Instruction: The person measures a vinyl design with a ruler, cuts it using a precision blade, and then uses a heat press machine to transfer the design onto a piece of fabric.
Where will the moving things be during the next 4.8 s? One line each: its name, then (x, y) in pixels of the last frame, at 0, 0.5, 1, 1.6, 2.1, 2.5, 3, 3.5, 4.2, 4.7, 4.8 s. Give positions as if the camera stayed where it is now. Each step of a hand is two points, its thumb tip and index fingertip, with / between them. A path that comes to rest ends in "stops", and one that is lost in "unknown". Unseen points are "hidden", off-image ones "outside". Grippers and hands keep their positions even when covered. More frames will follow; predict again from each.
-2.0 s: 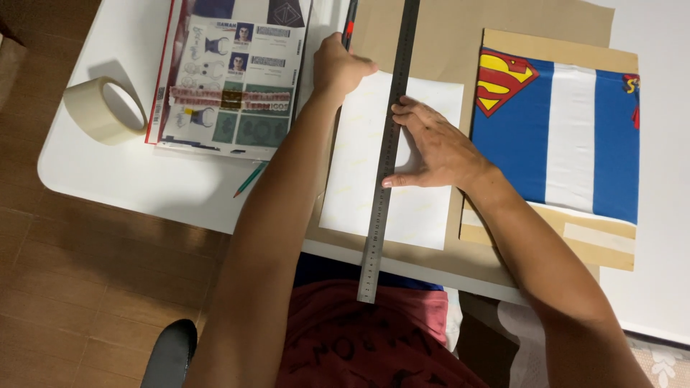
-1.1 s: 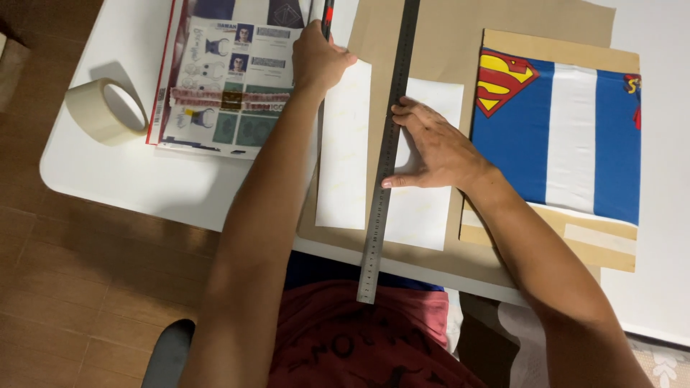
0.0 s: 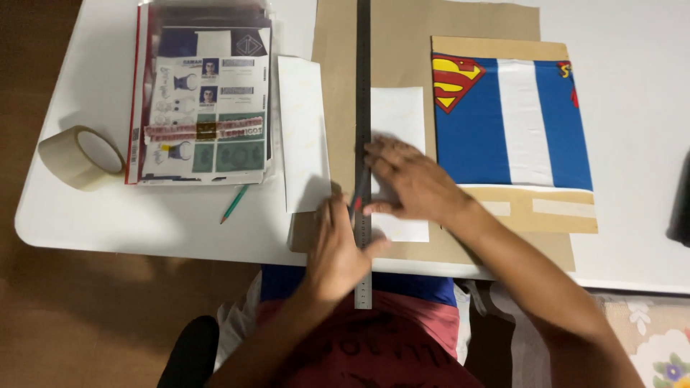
long steel ruler: (363, 145) (361, 147) (375, 149) (390, 138) (414, 149) (416, 155) (412, 158) (411, 152) stops
black and red utility knife: (358, 196) (340, 244) (394, 242) (428, 244) (372, 228) (379, 193) (390, 98) stops
left hand: (387, 240)/(346, 195) (365, 289)/(337, 241) (393, 286)/(391, 253) (421, 279)/(408, 252) (388, 256)/(369, 232) (394, 217)/(382, 188) (383, 161)/(376, 121) stops
right hand: (362, 216)/(365, 163) (370, 285)/(372, 232) (410, 251)/(403, 221) (402, 203)/(409, 177) (421, 200)/(427, 179) (415, 207)/(418, 198) (407, 213)/(420, 186) (402, 179)/(404, 148) (400, 188)/(400, 138) (402, 188)/(407, 131) (403, 188)/(406, 131)

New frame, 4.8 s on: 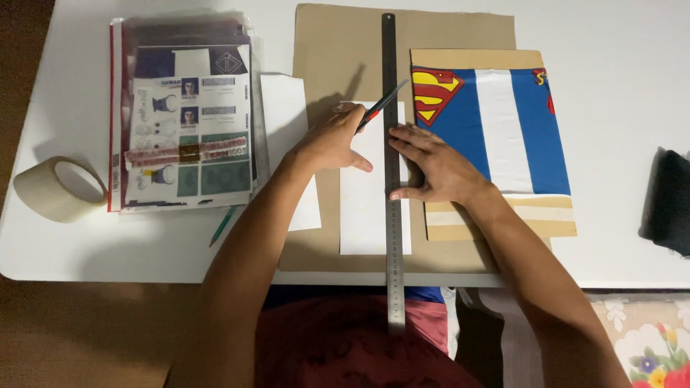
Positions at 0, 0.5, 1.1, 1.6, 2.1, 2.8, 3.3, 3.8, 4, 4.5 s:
left hand: (367, 173)/(359, 133) (365, 173)/(359, 133) (367, 172)/(359, 133) (366, 173)/(359, 133) (367, 174)/(359, 133) (367, 173)/(358, 134) (379, 155)/(362, 129) (373, 134)/(364, 128) (389, 141)/(376, 122) (390, 145)/(377, 120)

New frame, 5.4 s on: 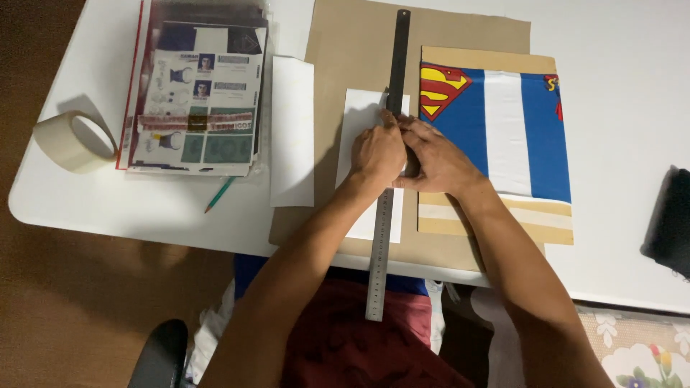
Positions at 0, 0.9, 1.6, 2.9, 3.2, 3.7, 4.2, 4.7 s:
black and red utility knife: (386, 111) (383, 118) (378, 161) (327, 192) (339, 157) (338, 125) (357, 70) (369, 58)
left hand: (392, 138)/(383, 113) (389, 139)/(382, 122) (383, 189)/(374, 164) (320, 218)/(319, 219) (359, 180)/(334, 177) (367, 157)/(335, 149) (376, 101)/(348, 94) (395, 88)/(365, 80)

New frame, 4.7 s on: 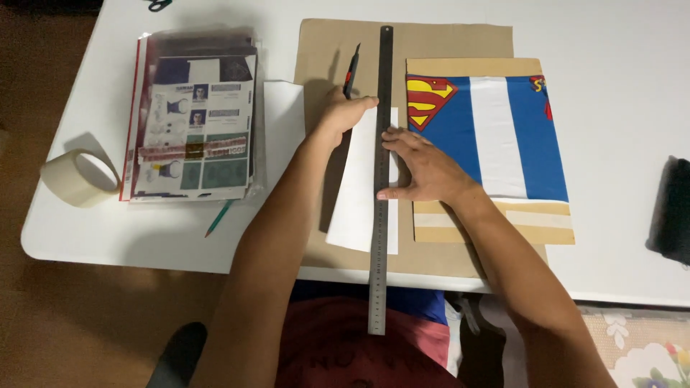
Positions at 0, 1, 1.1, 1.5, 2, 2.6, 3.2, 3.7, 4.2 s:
long steel ruler: (382, 172) (381, 170) (382, 171) (380, 173) (380, 172) (378, 174) (373, 174) (368, 181) (367, 185)
black and red utility knife: (350, 75) (326, 78) (328, 79) (328, 78) (317, 76) (286, 47) (335, 129) (343, 130) (343, 130)
wide white vinyl strip: (356, 176) (351, 175) (353, 176) (354, 177) (342, 177) (331, 157) stops
left hand: (378, 102)/(350, 96) (357, 112)/(333, 100) (356, 112)/(330, 99) (355, 114)/(338, 105) (344, 115)/(328, 101) (325, 75)/(291, 70) (338, 140)/(325, 144) (390, 201)/(377, 171) (373, 310)/(386, 296)
right hand: (377, 201)/(382, 145) (378, 201)/(381, 145) (378, 201)/(380, 145) (378, 202)/(381, 146) (378, 201)/(381, 147) (380, 200)/(381, 146) (378, 266)/(386, 204) (383, 260)/(387, 222) (393, 253)/(387, 224)

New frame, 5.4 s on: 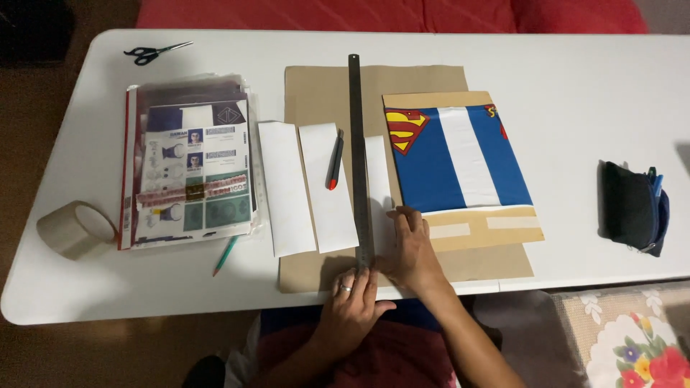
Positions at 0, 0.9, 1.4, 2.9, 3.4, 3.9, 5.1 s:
long steel ruler: (360, 178) (362, 186) (379, 182) hidden hidden hidden hidden
narrow purple vinyl strip with white backing: (379, 192) (378, 194) (491, 251) (633, 231) stops
left hand: (397, 306)/(374, 270) (390, 232)/(368, 212) (488, 275)/(481, 251) unknown
right hand: (375, 263)/(389, 214) (388, 263)/(397, 232) (501, 293)/(525, 278) outside outside outside outside

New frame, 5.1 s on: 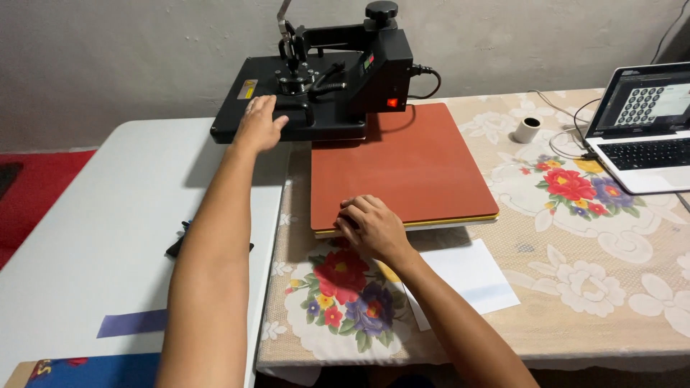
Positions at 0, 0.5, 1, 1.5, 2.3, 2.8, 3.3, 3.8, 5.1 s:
black swing-away heat press head: (295, 95) (298, 111) (353, 140) (383, 148) (391, 148) (390, 146) (386, 145) (331, 143) (308, 144)
left hand: (287, 119)/(273, 98) (309, 133)/(300, 129) (426, 164)/(435, 153) (310, 126)/(296, 126) (319, 140)/(304, 131) (316, 141)/(301, 129) (277, 190)/(276, 183) (348, 290)/(338, 284) (350, 299)/(341, 299)
right hand: (340, 222)/(342, 215) (345, 220)/(349, 217) (426, 165)/(446, 140) (469, 145)/(478, 129) (473, 143)/(482, 125) (472, 141)/(484, 125) (469, 146)/(481, 132) (386, 166)/(399, 151) (374, 349)/(375, 337)

